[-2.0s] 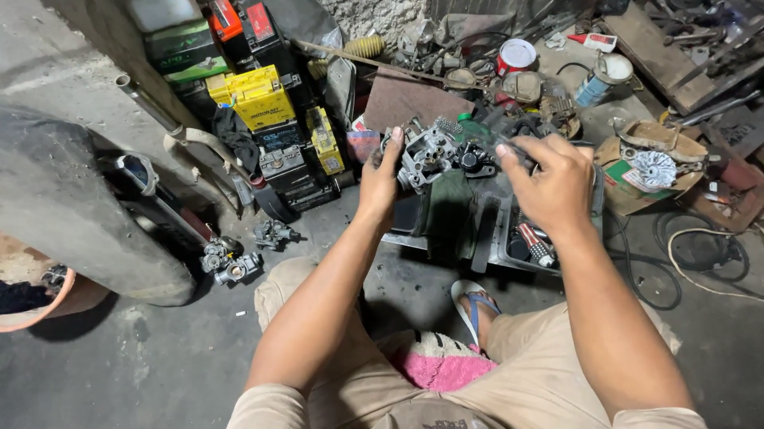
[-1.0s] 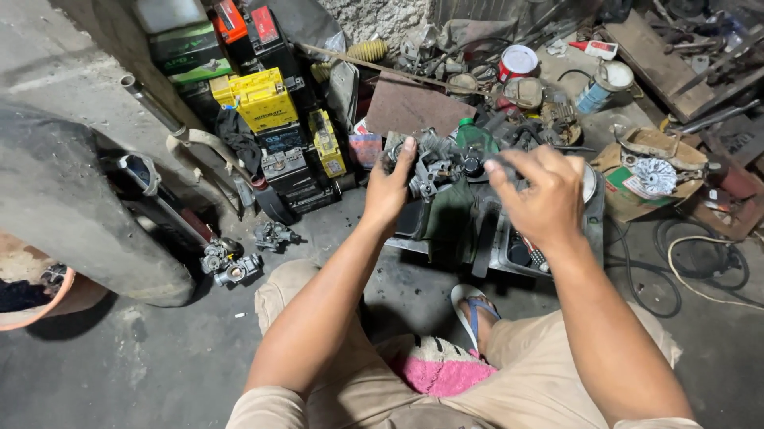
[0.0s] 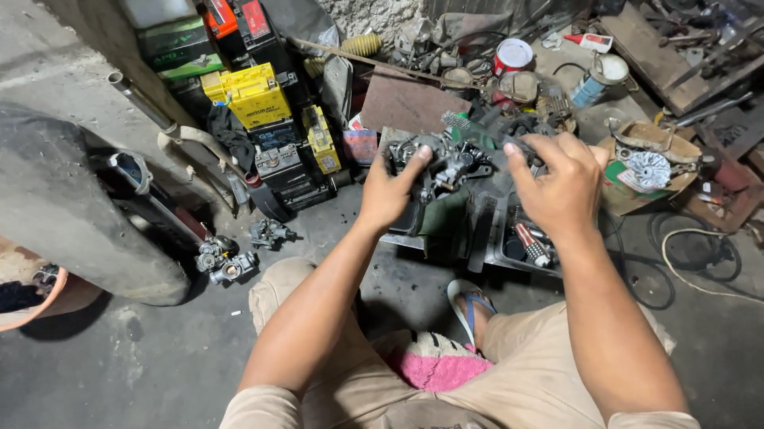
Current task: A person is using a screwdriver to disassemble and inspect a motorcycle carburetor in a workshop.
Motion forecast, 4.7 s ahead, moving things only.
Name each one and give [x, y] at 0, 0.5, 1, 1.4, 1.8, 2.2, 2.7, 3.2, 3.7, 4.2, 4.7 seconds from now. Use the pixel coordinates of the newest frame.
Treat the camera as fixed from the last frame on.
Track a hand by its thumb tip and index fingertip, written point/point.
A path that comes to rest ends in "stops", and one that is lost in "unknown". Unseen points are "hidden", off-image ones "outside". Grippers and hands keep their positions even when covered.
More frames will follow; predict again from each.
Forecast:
silver metal carburetor body: [434, 164] [442, 170] [444, 180] [434, 175] [413, 159] [412, 159] [411, 156] [411, 157] [409, 156] stops
small dark-handled wire brush: [501, 141] [502, 146] [507, 145] [506, 142] [493, 147] [476, 154] [485, 146] [477, 153] [466, 167] stops
left hand: [422, 151]/[402, 148] [453, 175]/[412, 154] [429, 176]/[418, 155] [420, 155]/[414, 150] [406, 137]/[382, 142] [407, 138]/[374, 139] [407, 135]/[371, 133] [404, 141]/[369, 137] [401, 141]/[368, 138] [406, 140]/[357, 137] [402, 140]/[358, 137]
right hand: [510, 147]/[519, 142] [510, 151]/[516, 150] [514, 153]/[515, 148] [514, 149]/[515, 148] [502, 158]/[517, 151] [487, 166]/[501, 159] [497, 164]/[512, 156] [490, 164]/[500, 159] [475, 177]/[489, 171] [475, 183]/[491, 179] [475, 182]/[489, 178]

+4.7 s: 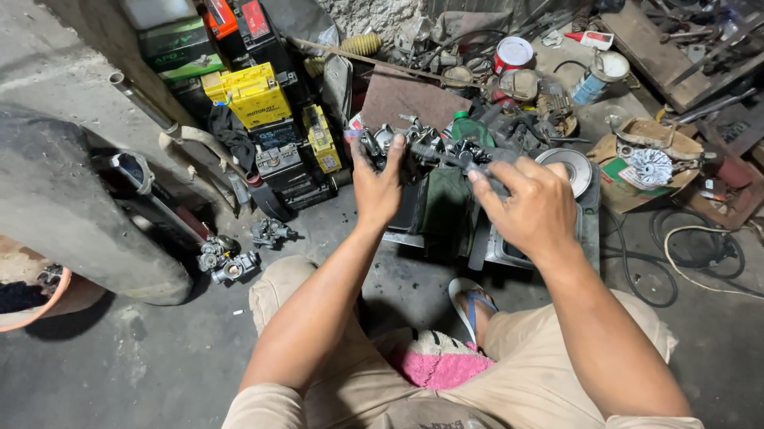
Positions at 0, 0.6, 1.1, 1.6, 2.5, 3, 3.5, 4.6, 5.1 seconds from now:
small dark-handled wire brush: [462, 164] [455, 173] [451, 173] [451, 170] [467, 160] [481, 156] [467, 171] [486, 152] [491, 147]
left hand: [401, 137]/[357, 134] [383, 123]/[368, 140] [387, 129]/[364, 144] [374, 127]/[360, 154] [369, 110]/[375, 140] [361, 117]/[369, 143] [371, 124]/[366, 141] [392, 130]/[379, 142] [395, 131]/[366, 138]
right hand: [474, 178]/[488, 174] [472, 186]/[487, 178] [468, 186]/[483, 183] [468, 184]/[478, 178] [476, 175]/[489, 168] [494, 168]/[507, 165] [481, 180]/[489, 180] [495, 163]/[507, 160] [506, 160]/[519, 160]

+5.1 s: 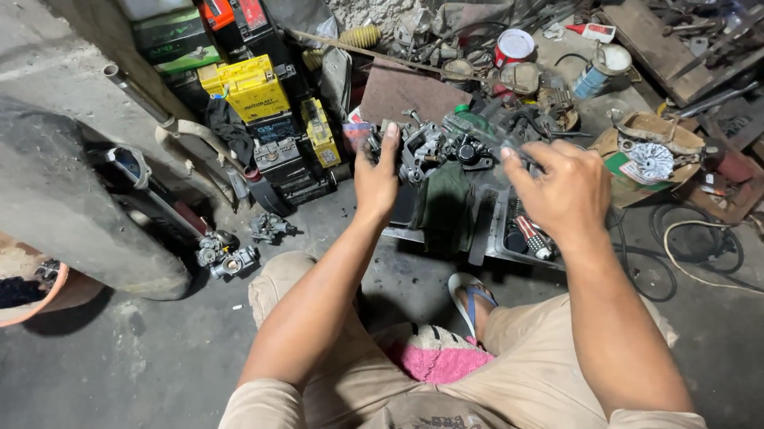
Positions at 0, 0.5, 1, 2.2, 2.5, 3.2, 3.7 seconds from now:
left hand: [397, 126]/[367, 132] [399, 126]/[372, 133] [405, 129]/[373, 138] [410, 136]/[381, 137] [413, 131]/[376, 132] [390, 123]/[365, 134] [383, 125]/[386, 128]
right hand: [509, 155]/[522, 155] [509, 158]/[519, 157] [500, 160]/[514, 157] [501, 162]/[511, 162] [498, 162]/[510, 160] [509, 158]/[519, 157] [498, 161]/[504, 154]

